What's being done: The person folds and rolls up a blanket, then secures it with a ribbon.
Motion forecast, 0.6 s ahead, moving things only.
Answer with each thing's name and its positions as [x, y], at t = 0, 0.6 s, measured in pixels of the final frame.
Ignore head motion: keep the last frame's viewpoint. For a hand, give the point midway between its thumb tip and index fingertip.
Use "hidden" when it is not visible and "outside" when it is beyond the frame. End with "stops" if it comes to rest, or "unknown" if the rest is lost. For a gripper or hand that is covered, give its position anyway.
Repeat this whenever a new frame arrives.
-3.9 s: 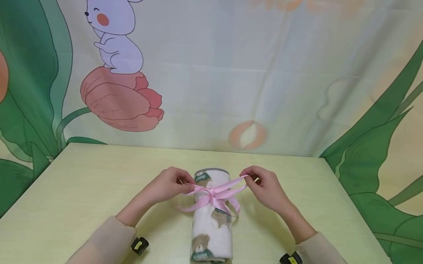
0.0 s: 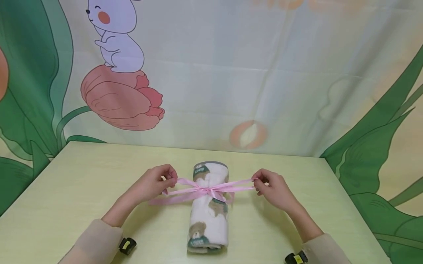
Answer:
right hand: [243, 176] [235, 166]

